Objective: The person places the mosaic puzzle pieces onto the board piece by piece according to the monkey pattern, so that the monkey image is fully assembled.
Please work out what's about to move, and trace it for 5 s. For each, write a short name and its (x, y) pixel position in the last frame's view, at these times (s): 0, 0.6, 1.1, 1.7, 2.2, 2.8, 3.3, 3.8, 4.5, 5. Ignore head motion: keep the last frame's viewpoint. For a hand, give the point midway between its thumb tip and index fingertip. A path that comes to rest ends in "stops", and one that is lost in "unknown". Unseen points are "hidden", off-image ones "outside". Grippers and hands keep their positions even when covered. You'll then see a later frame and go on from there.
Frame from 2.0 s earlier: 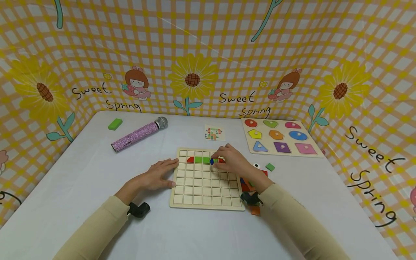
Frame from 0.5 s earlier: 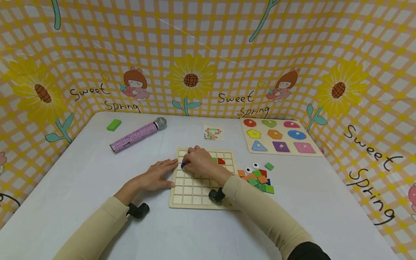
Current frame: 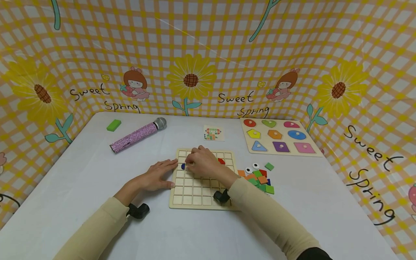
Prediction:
orange square tile: (241, 173) (241, 173) (241, 173) (241, 171) (242, 170) (235, 168) (205, 166) (191, 166) stops
right hand: (198, 165) (235, 166) (250, 170) (252, 168) (253, 170) (246, 168) (218, 164) (204, 166) (202, 167) (213, 164)

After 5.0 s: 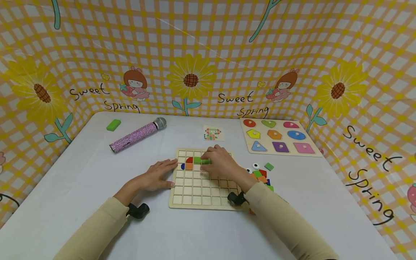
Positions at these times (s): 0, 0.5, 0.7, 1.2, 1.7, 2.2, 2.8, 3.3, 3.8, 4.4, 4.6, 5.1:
white eye tile: (248, 170) hidden hidden hidden (248, 170) (243, 169) (211, 166) (198, 166) stops
right hand: (212, 164) (245, 164) (251, 166) (255, 170) (259, 171) (252, 170) (222, 166) (209, 166) (208, 166) (210, 166) (218, 163) (249, 161)

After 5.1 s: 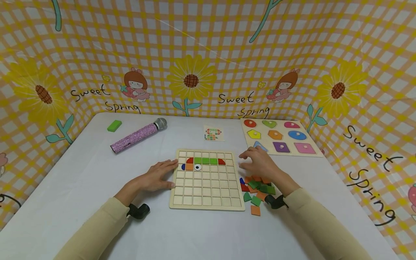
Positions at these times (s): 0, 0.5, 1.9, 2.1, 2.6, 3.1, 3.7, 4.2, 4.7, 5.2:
white eye tile: hidden hidden (240, 165) (229, 164) (214, 166) stops
right hand: (250, 161) (263, 164) (250, 165) (239, 165) (224, 166) (224, 167) (224, 167) (226, 165) (226, 165) (238, 160)

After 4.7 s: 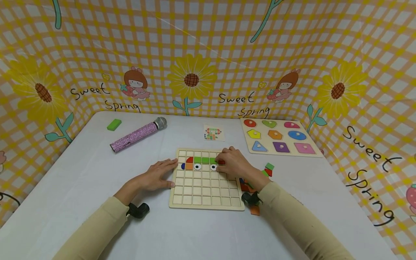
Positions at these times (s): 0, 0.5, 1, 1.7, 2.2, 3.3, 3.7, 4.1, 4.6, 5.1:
orange square tile: hidden hidden hidden (266, 179) (265, 179) (224, 167) stops
right hand: (226, 165) (238, 160) (264, 170) (276, 180) (275, 179) (236, 167) (234, 167) (233, 168) (236, 166) (262, 163)

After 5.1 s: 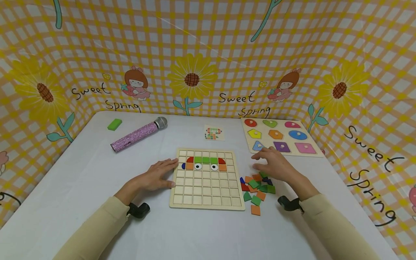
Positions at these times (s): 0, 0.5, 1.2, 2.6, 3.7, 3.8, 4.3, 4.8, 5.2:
blue semicircle tile: (270, 182) (270, 182) (270, 183) (269, 188) (270, 195) (270, 195) (269, 195) (268, 192) (244, 178)
light green square tile: (271, 189) (271, 189) (272, 192) (269, 203) stops
right hand: (263, 162) (282, 176) (280, 182) (279, 189) (281, 191) (281, 192) (279, 196) (276, 193) (254, 179)

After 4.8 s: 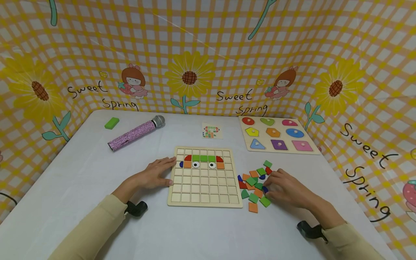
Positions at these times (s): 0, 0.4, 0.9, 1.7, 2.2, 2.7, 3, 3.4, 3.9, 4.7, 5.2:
blue semicircle tile: (265, 189) (242, 176) (229, 165) stops
right hand: (273, 190) (251, 176) (239, 167) (237, 167) (236, 167) (240, 164) (248, 163) (260, 168) (276, 173) (278, 172) (275, 172)

